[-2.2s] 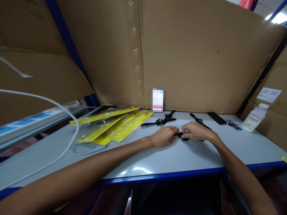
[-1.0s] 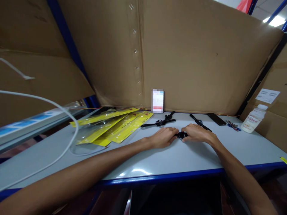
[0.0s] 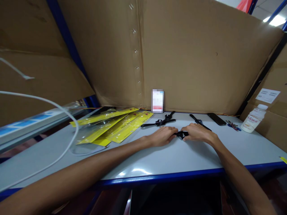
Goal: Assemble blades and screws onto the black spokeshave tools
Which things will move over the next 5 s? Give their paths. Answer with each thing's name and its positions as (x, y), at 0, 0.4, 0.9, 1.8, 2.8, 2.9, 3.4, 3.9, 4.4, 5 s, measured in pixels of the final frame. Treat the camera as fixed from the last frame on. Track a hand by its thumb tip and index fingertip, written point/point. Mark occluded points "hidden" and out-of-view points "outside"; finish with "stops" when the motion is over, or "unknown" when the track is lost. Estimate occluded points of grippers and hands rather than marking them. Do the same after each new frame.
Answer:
black spokeshave: (181, 134) (181, 135) (181, 135) (180, 135) (181, 135) (181, 135) (182, 135) (174, 126) (171, 122) (171, 123)
black spokeshave: (199, 122) (199, 122) (199, 122) (199, 122) (199, 122) (199, 122) (199, 122) (199, 122) (203, 123) (209, 120)
left hand: (174, 136)/(176, 137) (174, 136)/(176, 137) (174, 136)/(176, 136) (175, 136)/(176, 136) (175, 136)/(176, 137) (175, 136)/(176, 136) (174, 135)/(175, 136) (167, 129)/(168, 129) (164, 127)/(164, 128) (167, 126)/(166, 124)
right hand: (185, 139)/(182, 134) (187, 138)/(185, 136) (184, 136)/(187, 139) (183, 137)/(185, 138) (183, 137)/(186, 137) (183, 135)/(188, 138) (185, 130)/(186, 130) (202, 124)/(205, 124) (202, 127)/(206, 127) (204, 124)/(208, 126)

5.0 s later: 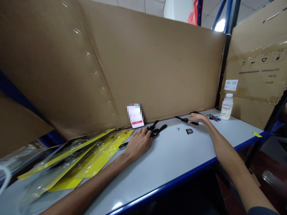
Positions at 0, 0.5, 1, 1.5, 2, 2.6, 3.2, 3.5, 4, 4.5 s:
black spokeshave: (186, 120) (167, 139) (164, 146) (162, 147) stops
flat metal blade: (189, 131) (189, 131) (189, 131) (190, 132) (188, 131) (168, 136) (166, 136) (167, 138) (163, 138) (163, 137)
left hand: (151, 137)/(150, 136) (159, 140)/(161, 137) (161, 144)/(160, 147) (160, 142)/(159, 148) (162, 143)/(159, 148) (164, 150)/(161, 147) (162, 146)/(160, 147) stops
right hand: (188, 124)/(192, 124) (177, 139)/(179, 138) (178, 133)/(177, 132) (190, 135)/(188, 129) (191, 136)/(190, 131) (170, 135)/(169, 134) (168, 135)/(163, 130) (168, 134)/(168, 133) (167, 137)/(168, 134) (167, 138)/(168, 134)

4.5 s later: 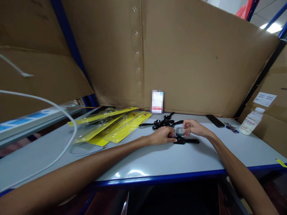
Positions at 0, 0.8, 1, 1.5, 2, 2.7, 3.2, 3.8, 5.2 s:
flat metal blade: (180, 131) (178, 134) (178, 135) (179, 137) (179, 138) (179, 138) (179, 138) (179, 138) hidden
small silver screw: (193, 127) (193, 127) (193, 127) (193, 127) (193, 127) (193, 127) (192, 127) (182, 134) (179, 135)
left hand: (176, 140)/(171, 139) (176, 140)/(170, 139) (176, 140)/(171, 139) (176, 139)/(177, 137) (177, 138)/(177, 139) (178, 135)/(174, 139) (168, 141)/(177, 139) (170, 143)/(176, 139) (178, 143)/(177, 139)
right hand: (182, 133)/(184, 129) (182, 134)/(183, 132) (182, 135)/(183, 134) (184, 137)/(183, 140) (187, 147)/(187, 143) (193, 124)/(194, 124) (194, 128)/(192, 129) (182, 133)/(182, 134) (180, 137)/(178, 136)

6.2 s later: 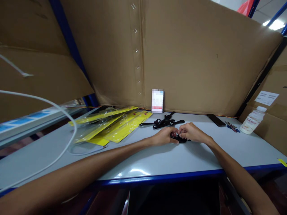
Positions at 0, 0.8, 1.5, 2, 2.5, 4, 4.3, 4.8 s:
right hand: (182, 136)/(178, 137) (183, 138)/(179, 139) (183, 136)/(179, 137) (180, 135)/(179, 138) (182, 137)/(180, 137) (185, 143)/(185, 140) stops

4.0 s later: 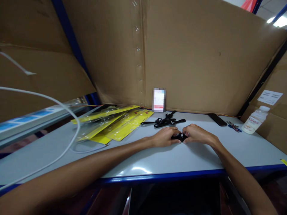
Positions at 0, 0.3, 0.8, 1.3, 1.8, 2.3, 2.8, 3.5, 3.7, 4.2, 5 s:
left hand: (180, 142)/(181, 137) (181, 141)/(180, 138) (180, 142)/(181, 137) (180, 141)/(178, 139) (180, 141)/(179, 138) (180, 141)/(176, 139) (180, 141)/(175, 139) (181, 142)/(177, 139) (180, 142)/(175, 140) (180, 142)/(177, 139) (180, 142)/(178, 138)
right hand: (186, 142)/(186, 139) (185, 142)/(185, 139) (185, 142)/(185, 139) (184, 140)/(183, 139) (183, 138)/(181, 136) (181, 137)/(182, 140) (182, 137)/(182, 139) (184, 137)/(182, 135) (182, 135)/(185, 138) (185, 136)/(181, 136) (185, 137)/(181, 135)

